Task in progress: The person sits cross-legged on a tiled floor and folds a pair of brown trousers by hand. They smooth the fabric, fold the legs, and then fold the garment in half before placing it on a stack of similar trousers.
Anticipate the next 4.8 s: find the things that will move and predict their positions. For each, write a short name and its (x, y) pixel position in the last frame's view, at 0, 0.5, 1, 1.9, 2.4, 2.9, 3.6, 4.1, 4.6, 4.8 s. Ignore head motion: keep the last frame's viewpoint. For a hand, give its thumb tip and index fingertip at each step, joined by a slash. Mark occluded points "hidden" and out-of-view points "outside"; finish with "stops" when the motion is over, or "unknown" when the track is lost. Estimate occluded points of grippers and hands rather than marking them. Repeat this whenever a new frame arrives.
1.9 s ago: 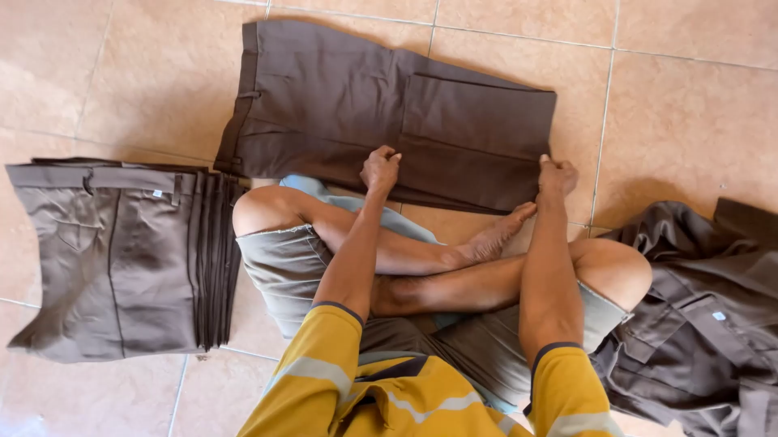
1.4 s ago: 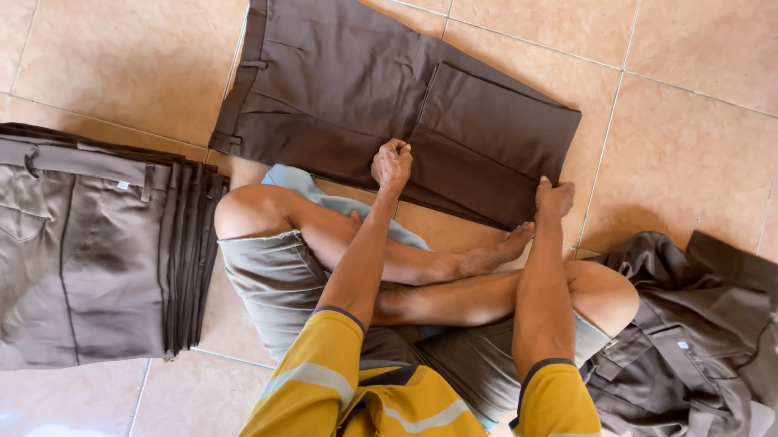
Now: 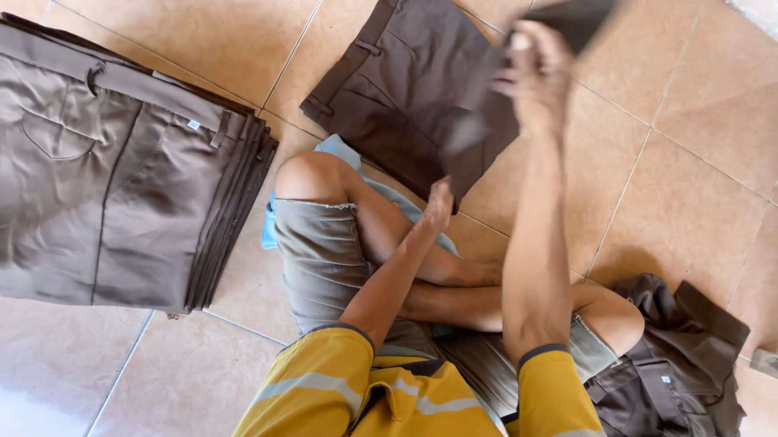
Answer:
brown trousers: (432, 97) (446, 108) (488, 130) (498, 131) (494, 126) (484, 35) (496, 117) (511, 126) (514, 136) (509, 127)
left hand: (453, 175)/(458, 174) (471, 188)/(478, 196) (436, 118)/(416, 114) (422, 124)/(394, 113) (453, 81)/(447, 69) (576, 94)/(579, 80) (449, 189)/(441, 175) (435, 156)/(430, 151) (441, 218)/(429, 216) (437, 139)/(435, 134)
right hand: (528, 43)/(527, 35) (501, 175)/(513, 177) (535, 193)/(534, 198) (506, 179)/(529, 167) (564, 187)/(540, 189) (552, 183)/(531, 185) (510, 180)/(511, 185) (528, 192)/(562, 187) (528, 194)/(554, 176) (453, 201)/(466, 179)

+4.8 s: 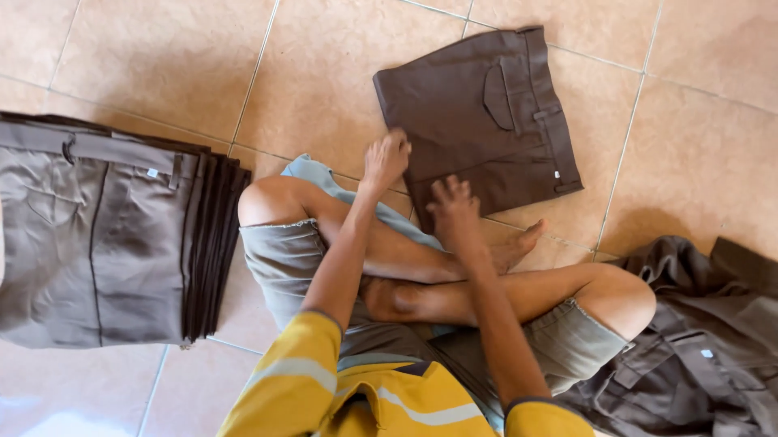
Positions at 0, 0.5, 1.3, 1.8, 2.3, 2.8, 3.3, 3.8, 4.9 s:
brown trousers: (477, 121) (477, 115) (438, 116) (434, 113) (426, 108) (427, 110) (429, 107) (441, 116) (451, 120)
left hand: (409, 148)/(407, 142) (401, 96)/(387, 68) (358, 128)/(338, 98) (400, 140)/(367, 109) (400, 137)/(366, 110) (398, 136)/(365, 110) (398, 136)/(365, 109) (380, 132)/(363, 108) (366, 134)/(355, 134)
right hand: (433, 207)/(442, 182) (415, 216)/(417, 192) (492, 175)/(506, 180) (502, 170)/(507, 180) (473, 157)/(501, 141) (471, 156)/(498, 140) (494, 153)/(517, 151) (500, 159)/(511, 164) (509, 158)/(523, 168)

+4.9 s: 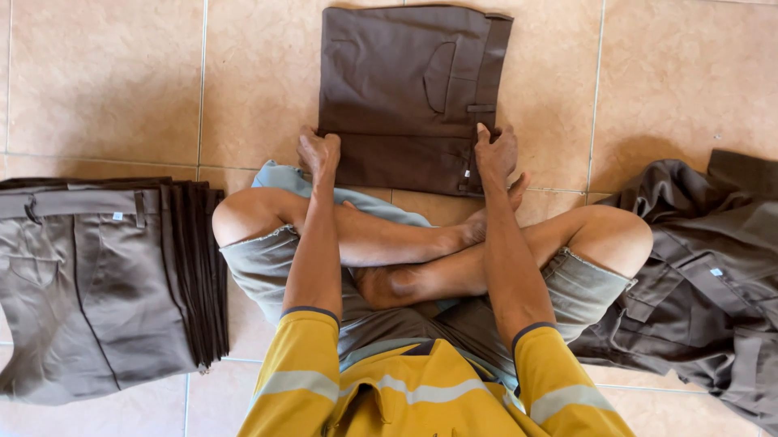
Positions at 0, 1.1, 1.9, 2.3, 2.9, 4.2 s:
brown trousers: (411, 100) (410, 99) (412, 102) (413, 100) (402, 123) outside
left hand: (329, 134)/(318, 135) (334, 112)/(318, 130) (343, 116)/(323, 125) (346, 121)/(319, 119) (337, 135)/(324, 127) (82, 397)/(94, 392)
right hand: (480, 125)/(497, 132) (488, 117)/(499, 132) (486, 118)/(503, 129) (479, 121)/(504, 127) (482, 117)/(490, 112) (74, 220)/(51, 202)

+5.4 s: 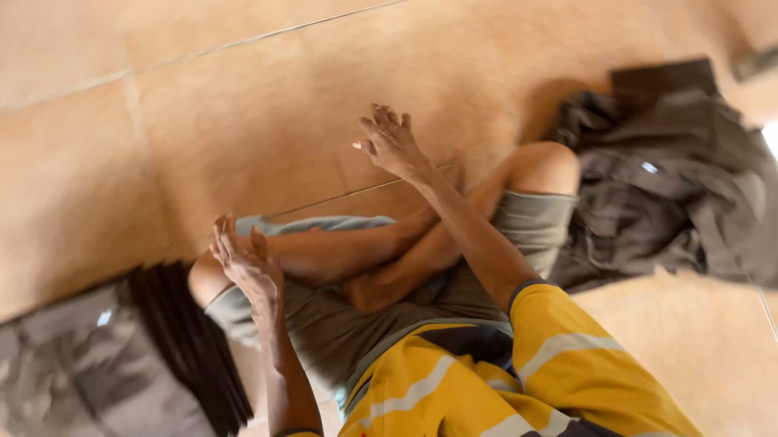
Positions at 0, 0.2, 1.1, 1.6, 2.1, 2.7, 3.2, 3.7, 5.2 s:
brown trousers: (632, 194) (632, 194) (684, 164) (524, 117) (474, 111) (372, 113) (350, 128) (212, 171) (297, 153)
left hand: (255, 229)/(231, 216) (353, 162)/(341, 141) (580, 181)/(582, 141) (392, 83)/(377, 90) (377, 147)/(359, 171) (256, 174)/(261, 170) (255, 190)/(276, 199) (269, 37)/(260, 27) (353, 167)/(337, 139)
right hand: (363, 144)/(360, 123) (469, 119)/(482, 94) (597, 159)/(615, 163) (581, 179)/(642, 144) (545, 180)/(547, 169) (468, 102)/(468, 75) (374, 173)/(377, 132) (331, 210)/(334, 210) (358, 206)/(365, 202)

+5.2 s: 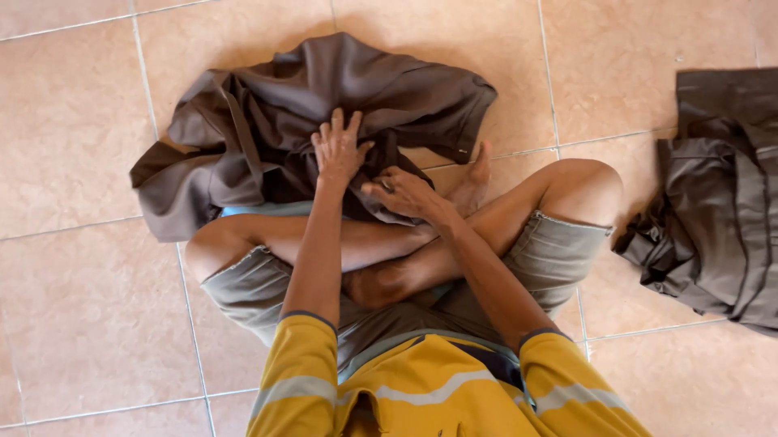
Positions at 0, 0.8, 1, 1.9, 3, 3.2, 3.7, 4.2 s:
brown trousers: (310, 121) (288, 140) (283, 142) (236, 155) (259, 139) (265, 150) (275, 144) (271, 140)
left hand: (369, 144)/(356, 110) (285, 148)/(283, 144) (290, 181)/(286, 173) (347, 173)/(345, 149) (106, 127)/(109, 129) (290, 84)/(287, 86) (389, 112)/(391, 99) (395, 138)/(399, 132)
right hand: (369, 189)/(377, 184) (420, 113)/(431, 108) (421, 115)/(422, 109) (362, 165)/(349, 161) (431, 136)/(446, 109) (405, 166)/(419, 137) (406, 145)/(407, 131) (407, 133)/(401, 123)

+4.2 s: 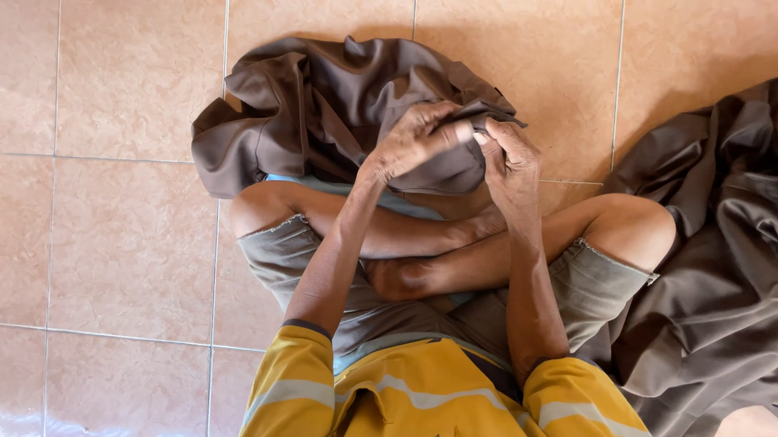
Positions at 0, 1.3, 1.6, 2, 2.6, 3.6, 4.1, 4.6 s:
brown trousers: (350, 112) (479, 59) (428, 62) (399, 92) (400, 91) (398, 107) (395, 114) (395, 100)
left hand: (467, 135)/(471, 130) outside (247, 93)/(224, 102) (211, 135)/(198, 152) (206, 143)/(197, 153) (201, 151)/(198, 166) (200, 154)/(203, 171) (205, 148)/(205, 167)
right hand: (481, 133)/(478, 122) (550, 75)/(572, 54) (481, 157)/(492, 122) (560, 134)/(582, 138) (602, 79)/(626, 41) (474, 112)/(465, 108) (462, 184)/(463, 173) (513, 116)/(512, 118)

